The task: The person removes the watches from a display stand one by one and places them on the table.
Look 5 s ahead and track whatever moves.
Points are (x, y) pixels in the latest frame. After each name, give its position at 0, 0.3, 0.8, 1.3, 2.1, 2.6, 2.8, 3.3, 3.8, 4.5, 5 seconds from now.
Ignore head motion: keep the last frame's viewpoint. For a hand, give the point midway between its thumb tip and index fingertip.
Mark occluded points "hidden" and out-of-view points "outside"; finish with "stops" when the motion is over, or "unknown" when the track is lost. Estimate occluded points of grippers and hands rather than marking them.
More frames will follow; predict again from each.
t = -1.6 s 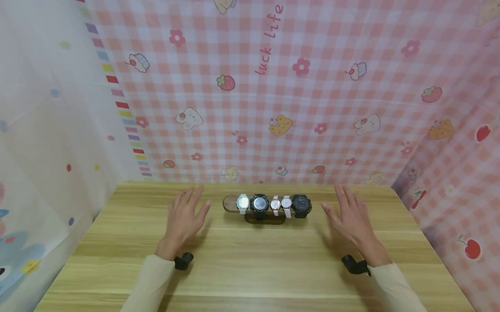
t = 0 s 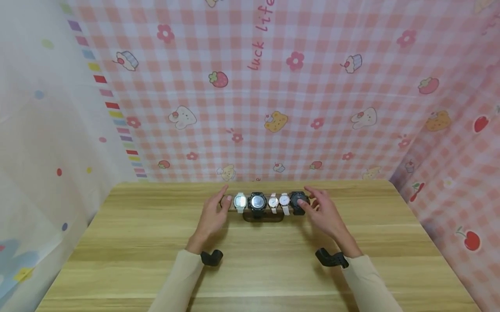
chunky black watch with dark dial: (298, 202) (298, 202) (299, 201) (300, 202) (303, 202) (309, 202) (310, 203) (319, 206) (322, 216) (319, 229) (317, 237)
right hand: (297, 192) (297, 193) (295, 194) (294, 195) (298, 195) (302, 195) (303, 195) (310, 200) (313, 209) (309, 223) (306, 230)

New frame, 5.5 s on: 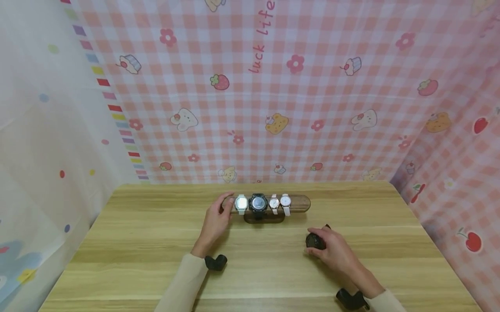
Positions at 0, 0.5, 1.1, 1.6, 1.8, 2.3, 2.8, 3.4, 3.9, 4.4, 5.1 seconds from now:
right hand: (303, 235) (302, 235) (301, 212) (292, 197) (288, 194) (282, 193) (279, 194) (279, 197) (279, 197) (280, 197) (287, 197)

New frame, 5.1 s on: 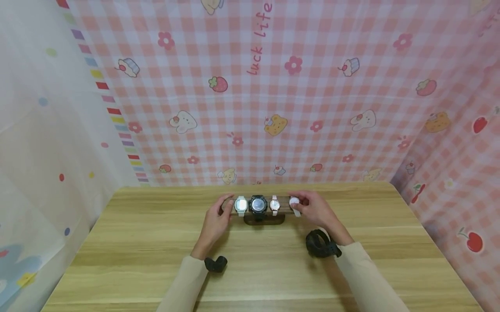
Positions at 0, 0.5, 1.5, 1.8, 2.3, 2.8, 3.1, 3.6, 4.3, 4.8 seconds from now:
slim watch with white strap: (295, 204) (301, 204) (313, 207) (311, 211) (300, 224) (293, 232) (291, 236) (287, 239) (284, 244) (282, 246)
right hand: (287, 198) (292, 198) (305, 200) (304, 204) (291, 217) (284, 226) (283, 229) (280, 234) (277, 241) (274, 246)

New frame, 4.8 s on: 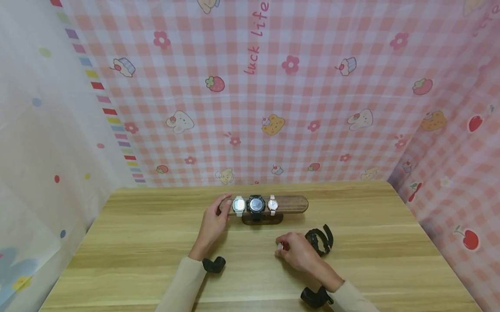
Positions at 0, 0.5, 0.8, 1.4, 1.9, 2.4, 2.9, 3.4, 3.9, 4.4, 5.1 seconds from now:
slim rose-gold watch with pink strap: (273, 205) (273, 205) (273, 205) (273, 205) (273, 205) (273, 205) (272, 205) (272, 205) (273, 204) (274, 204) (284, 204)
right hand: (272, 246) (272, 243) (275, 237) (278, 214) (273, 205) (268, 200) (267, 200) (267, 200) (267, 199) (268, 199) (278, 199)

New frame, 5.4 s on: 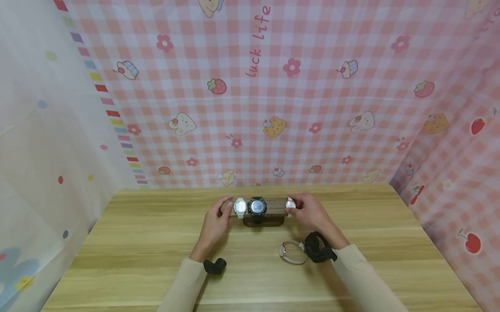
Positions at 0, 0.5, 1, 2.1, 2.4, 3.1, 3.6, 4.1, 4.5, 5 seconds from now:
slim rose-gold watch with pink strap: (291, 205) (296, 205) (301, 205) (306, 206) (307, 204) (313, 201) (308, 203) (299, 207) (289, 216) (276, 228)
right hand: (284, 201) (289, 201) (294, 200) (298, 199) (300, 200) (305, 196) (301, 197) (292, 203) (280, 212) (269, 223)

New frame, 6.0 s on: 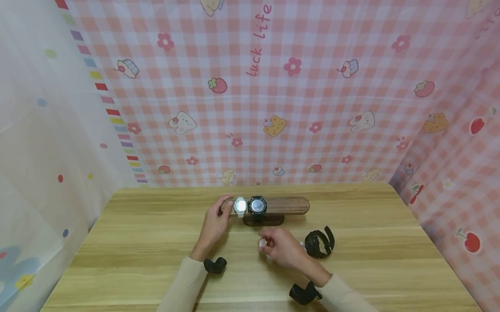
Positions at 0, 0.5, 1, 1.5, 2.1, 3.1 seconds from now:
slim rose-gold watch with pink strap: (263, 244) (260, 249) (260, 251) (259, 252) (266, 256) (266, 256)
right hand: (257, 238) (257, 248) (256, 252) (256, 252) (257, 236) (286, 194)

